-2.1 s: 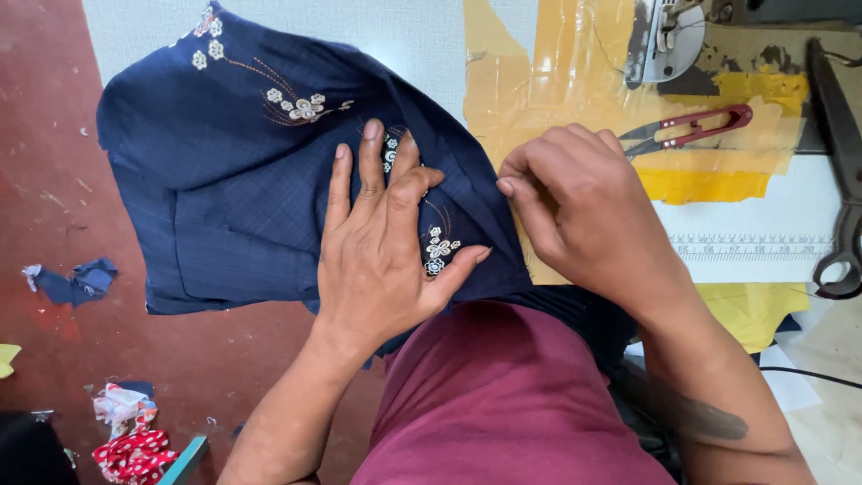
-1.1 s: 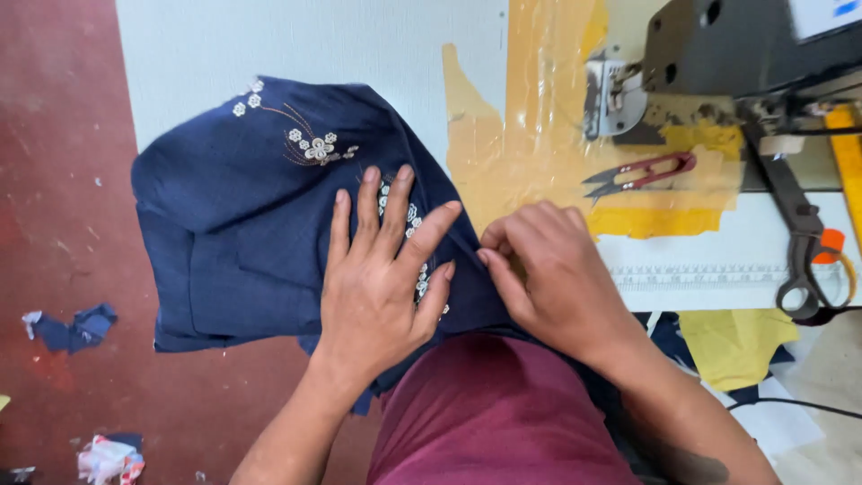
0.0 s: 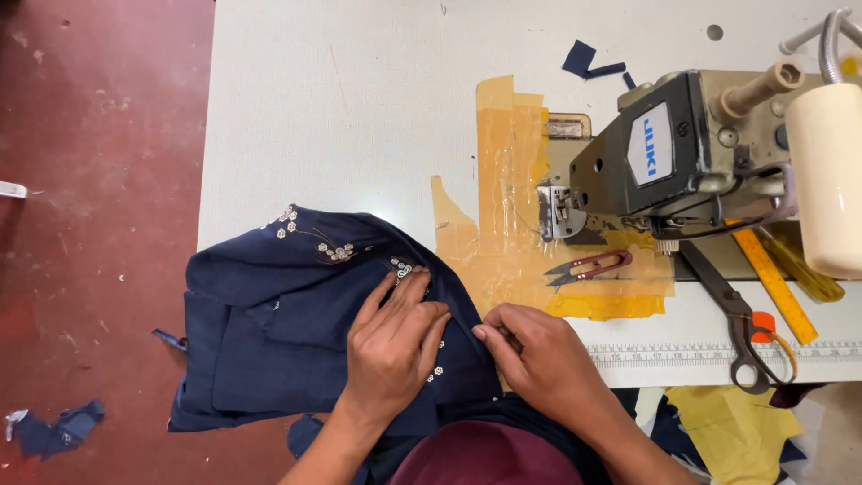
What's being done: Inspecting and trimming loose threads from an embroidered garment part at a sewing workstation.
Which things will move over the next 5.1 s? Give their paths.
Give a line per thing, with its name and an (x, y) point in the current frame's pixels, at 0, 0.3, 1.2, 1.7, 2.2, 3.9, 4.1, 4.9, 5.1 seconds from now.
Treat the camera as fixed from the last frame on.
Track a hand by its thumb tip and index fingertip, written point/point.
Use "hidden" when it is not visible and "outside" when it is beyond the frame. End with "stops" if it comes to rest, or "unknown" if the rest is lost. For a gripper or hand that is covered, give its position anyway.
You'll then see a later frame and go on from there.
navy garment part with embroidered flowers: (330, 327) (333, 323) (339, 314) (339, 311) (336, 310) (333, 303) (335, 306) (343, 300) (344, 299)
left hand: (446, 308)/(439, 311) (444, 305)/(442, 311) (452, 305)/(443, 309) (450, 304)/(441, 309) (440, 304)/(438, 310) (435, 296)/(434, 306) (436, 290)/(436, 292) (459, 335)/(469, 344) (459, 333)/(467, 344)
right hand: (480, 331)/(491, 341) (482, 330)/(497, 343) (488, 322)/(489, 321) (490, 321)/(487, 327) (470, 315)/(466, 311) unknown

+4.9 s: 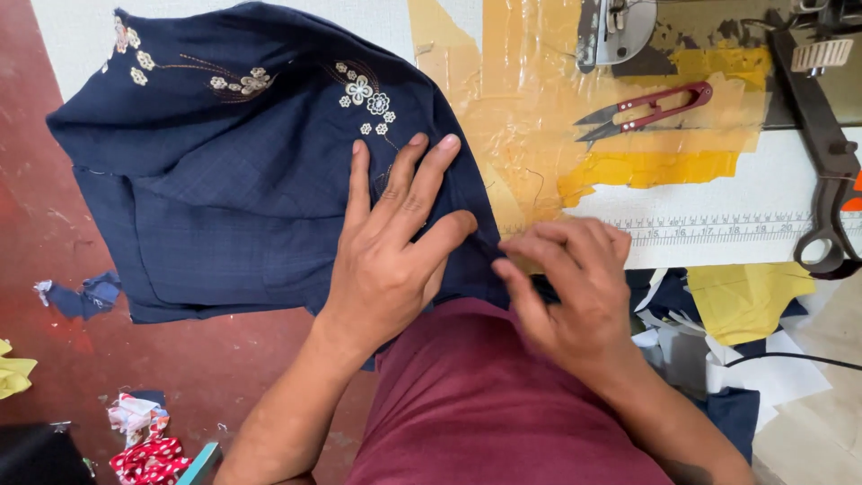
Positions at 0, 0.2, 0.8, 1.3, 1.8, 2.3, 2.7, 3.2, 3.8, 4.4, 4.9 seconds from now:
navy garment part with embroidered flowers: (283, 168) (284, 168) (276, 167) (274, 162) (274, 162) (282, 167) (320, 180) (326, 183) (299, 182) (280, 166) (278, 158)
left hand: (450, 214)/(464, 225) (450, 211)/(462, 225) (453, 210)/(456, 224) (443, 217)/(458, 226) (439, 213)/(443, 228) (430, 161)/(433, 158) (509, 250)/(545, 231) (496, 260)/(506, 256) (476, 207)/(456, 159) (466, 189)/(462, 174) (475, 153)/(461, 146)
right hand: (499, 260)/(505, 248) (487, 248)/(492, 232) (502, 241)/(509, 248) (507, 212)/(516, 228) (527, 207)/(536, 222) (526, 335)/(546, 327) (531, 303)/(537, 290) (533, 306)/(542, 279) (504, 314)/(516, 273) (487, 256)/(478, 227) (485, 249)/(480, 222)

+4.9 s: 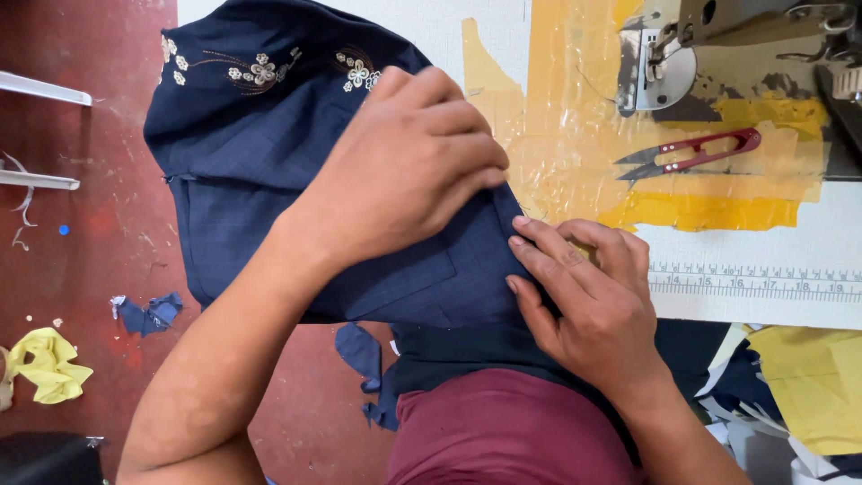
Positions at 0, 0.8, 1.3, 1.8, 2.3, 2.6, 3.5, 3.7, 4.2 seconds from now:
left hand: (509, 170)/(496, 166) (491, 156)/(476, 170) (499, 151)/(479, 164) (509, 161)/(480, 159) (485, 166)/(472, 176) (477, 168)/(458, 175) (470, 164)/(454, 175) (483, 186)/(479, 178) (465, 165)/(453, 173)

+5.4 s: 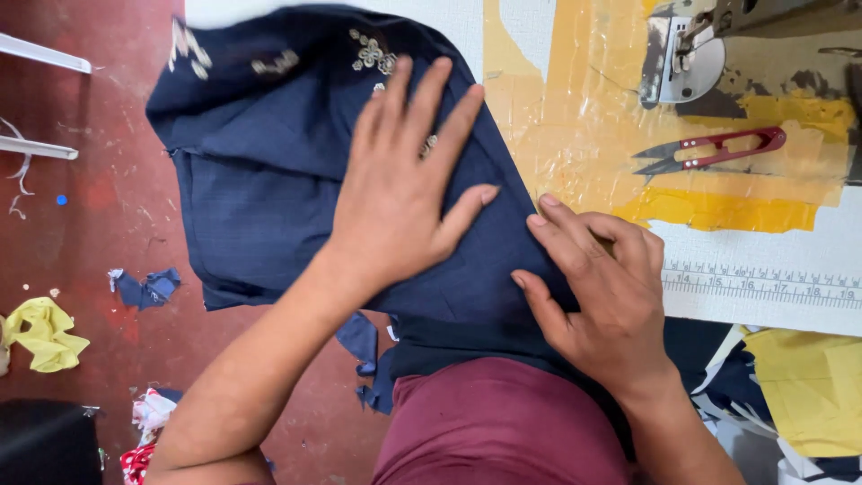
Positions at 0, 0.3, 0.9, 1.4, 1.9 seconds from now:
navy garment part with embroidered flowers: (337, 164) (338, 189) (345, 185) stops
left hand: (497, 186)/(478, 90) (496, 220)/(504, 122) (452, 88)/(453, 106) (452, 116)/(447, 106) (465, 137)/(457, 134)
right hand: (519, 266)/(531, 222) (499, 260)/(495, 210) (500, 262)/(501, 218) (497, 262)/(489, 232) (498, 262)/(484, 234)

